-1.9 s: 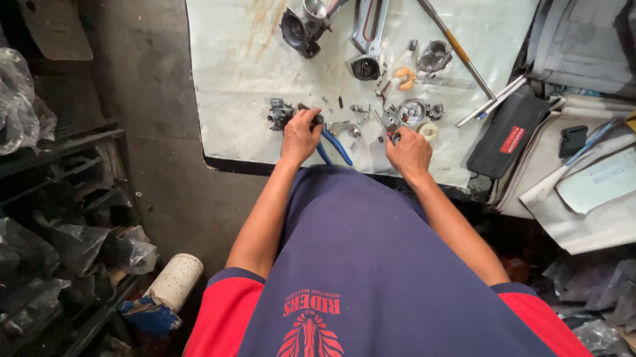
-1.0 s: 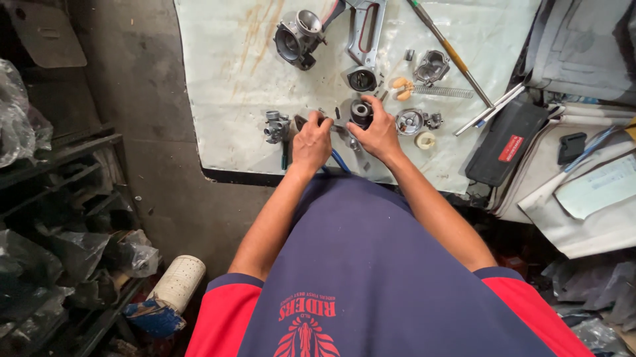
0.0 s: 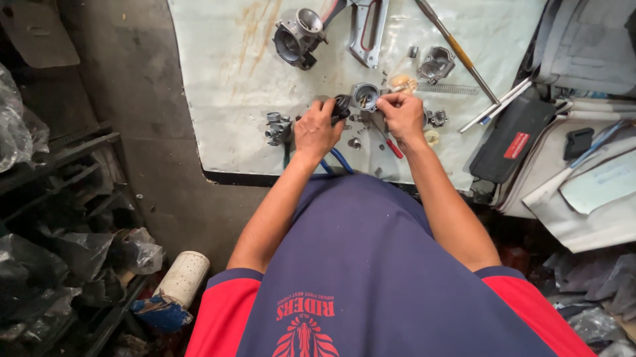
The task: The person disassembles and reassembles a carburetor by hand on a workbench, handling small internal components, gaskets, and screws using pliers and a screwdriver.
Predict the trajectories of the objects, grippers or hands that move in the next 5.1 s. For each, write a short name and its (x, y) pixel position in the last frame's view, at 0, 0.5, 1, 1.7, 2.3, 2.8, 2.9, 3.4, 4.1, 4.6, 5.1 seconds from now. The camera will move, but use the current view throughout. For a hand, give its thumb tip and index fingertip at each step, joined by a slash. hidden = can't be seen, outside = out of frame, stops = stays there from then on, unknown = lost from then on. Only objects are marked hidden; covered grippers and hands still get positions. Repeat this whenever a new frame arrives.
black diaphragm slide: (340, 107) (336, 104) (335, 103) (338, 83) (334, 88) stops
round carburetor top cap: (366, 97) (367, 109) (381, 97) (361, 95) stops
left hand: (343, 122)/(334, 102) (342, 117)/(331, 94) (337, 117)/(330, 94) (335, 105)/(322, 76) (344, 147)/(340, 136) (352, 158)/(350, 151) (354, 161)/(352, 152) (364, 157)/(362, 151) (381, 161)/(392, 142) (364, 165)/(364, 153) (361, 172)/(361, 161)
right hand: (378, 101)/(379, 101) (371, 122)/(376, 122) (393, 100)/(393, 103) (402, 112)/(402, 105) (424, 147)/(426, 145) (428, 141)/(426, 144) (431, 139)/(428, 143) (436, 138)/(435, 140) (431, 139)/(432, 140) (377, 186)/(379, 182) (389, 165)/(390, 162)

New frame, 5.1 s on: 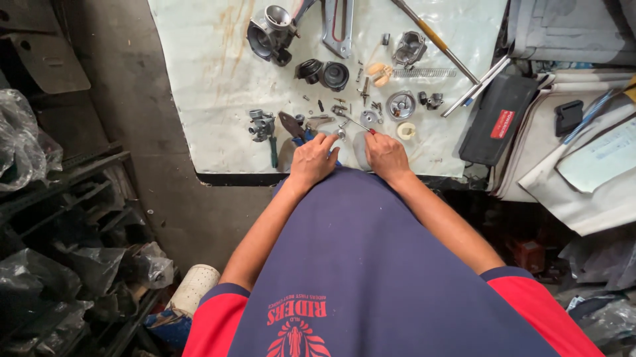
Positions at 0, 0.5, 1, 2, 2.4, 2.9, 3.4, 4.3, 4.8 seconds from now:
orange carburetor float: (380, 73) (380, 73) (380, 73) (380, 73) (380, 73) (380, 73) (375, 68) (381, 88) (381, 88)
left hand: (338, 149)/(337, 137) (336, 148)/(334, 138) (338, 142)/(333, 140) (326, 132)/(334, 125) (328, 132)/(329, 132) (329, 128)/(325, 131) (331, 130)/(326, 131) (334, 127)/(328, 126) (335, 125)/(330, 125)
right hand: (369, 143)/(369, 140) (378, 131)/(371, 130) (387, 127)/(384, 124) (382, 122)/(379, 122) (385, 121)/(383, 114) (384, 116)/(379, 119) (373, 84)/(378, 75) (427, 44)/(427, 43) (412, 57)/(417, 54)

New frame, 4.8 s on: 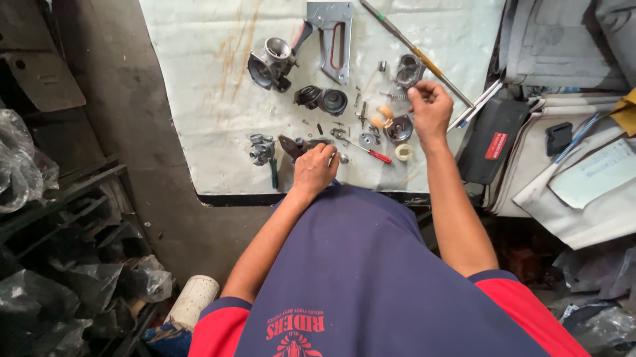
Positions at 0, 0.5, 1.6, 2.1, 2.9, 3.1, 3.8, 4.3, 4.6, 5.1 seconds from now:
stack of folded grey sheets: (556, 45) (556, 45) (556, 45) (556, 45) (556, 45) (556, 45) (587, 38) (583, 14) (602, 5) (605, 20)
left hand: (338, 154)/(333, 154) (328, 170)/(325, 164) (355, 195)/(352, 186) (384, 199)/(380, 190) (400, 176)/(397, 166) (397, 173)/(395, 163) (402, 169)/(400, 160) (407, 166)/(402, 159) (405, 166)/(402, 158) (449, 150)/(447, 141)
right hand: (411, 89)/(416, 85) (404, 129)/(404, 125) (424, 160)/(424, 156) (450, 147)/(458, 142) (470, 144)/(489, 117) (493, 116)/(510, 101) outside (561, 45)/(564, 51) outside outside

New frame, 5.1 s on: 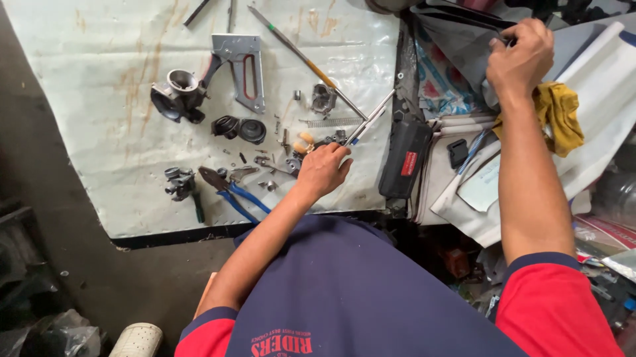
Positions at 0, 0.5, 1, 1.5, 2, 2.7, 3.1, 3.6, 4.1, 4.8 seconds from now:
black tool case with red label: (404, 161) (404, 161) (404, 161) (404, 161) (404, 161) (404, 161) (404, 161) (393, 145) (450, 101) (375, 168)
stack of folded grey sheets: (459, 42) (455, 28) (452, 13) (457, 10) outside outside (440, 87) stops
left hand: (350, 162)/(348, 154) (391, 78)/(395, 72) (362, 82)/(360, 79) (408, 72)/(405, 48) (398, 38)/(389, 26) (357, 38)/(359, 36) (292, 81)/(288, 70) (288, 187)/(289, 180) (292, 186)/(292, 178) (367, 180)/(360, 167)
right hand: (497, 48)/(503, 43) (478, 48)/(487, 44) (475, 49)/(483, 41) (483, 47)/(490, 35) (479, 39)/(485, 30) (460, 56)/(465, 50) (403, 127)/(413, 120) (374, 165)/(413, 142) (426, 134)/(475, 96) (360, 196)/(396, 173)

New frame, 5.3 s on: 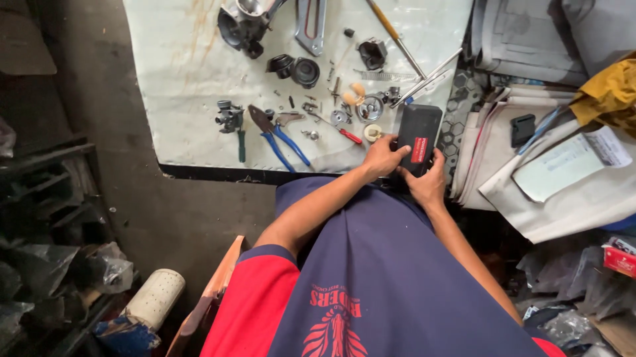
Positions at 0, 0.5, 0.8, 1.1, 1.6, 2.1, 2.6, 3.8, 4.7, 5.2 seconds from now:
black tool case with red label: (418, 138) (421, 138) (416, 150) (415, 142) (377, 134) (378, 132) (352, 95) stops
folded white sheets with patterned lining: (492, 139) (492, 139) (492, 139) (492, 139) (492, 139) (492, 139) (484, 122) (574, 139) (474, 74) (474, 74)
paper receipt pad: (566, 165) (566, 165) (566, 165) (566, 165) (566, 165) (566, 165) (566, 165) (566, 165) (566, 165) (484, 130)
left hand: (408, 148)/(398, 138) (416, 158)/(397, 140) (388, 167)/(385, 157) (377, 178)/(385, 153) (363, 155)/(354, 136) (366, 150)/(359, 144) (378, 151)/(370, 137) (472, 161)/(467, 152) (461, 120)/(454, 108) (482, 112)/(452, 110)
right hand: (398, 168)/(435, 148) (403, 164)/(436, 152) (440, 168)/(439, 158) (443, 158)/(440, 157) (366, 168)/(389, 152) (367, 166)/(377, 145) (454, 148)/(477, 138) (576, 166)/(587, 157) (540, 123)/(558, 128) (492, 127)/(491, 130)

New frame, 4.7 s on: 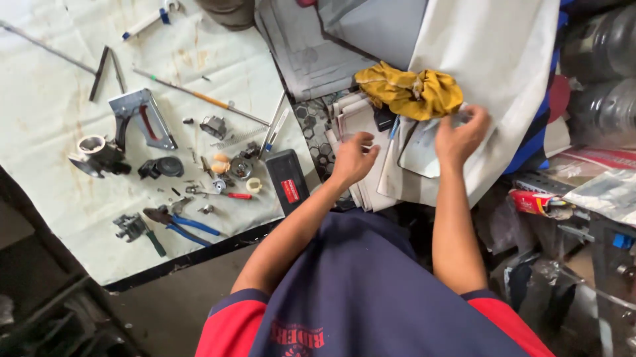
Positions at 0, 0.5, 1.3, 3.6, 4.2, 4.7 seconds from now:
paper receipt pad: (422, 151) (408, 141) hidden hidden hidden hidden
large white and blue-striped sheets: (492, 69) (492, 69) (493, 94) hidden (622, 11) outside
smooth blue-grey sheet: (376, 30) (376, 30) (376, 30) (376, 30) (450, 16) hidden
left hand: (376, 149)/(368, 138) (391, 131)/(371, 137) (562, 89)/(562, 76) outside (392, 17)/outside unknown
right hand: (449, 114)/(466, 113) (413, 135)/(418, 134) (581, 50)/(563, 44) unknown

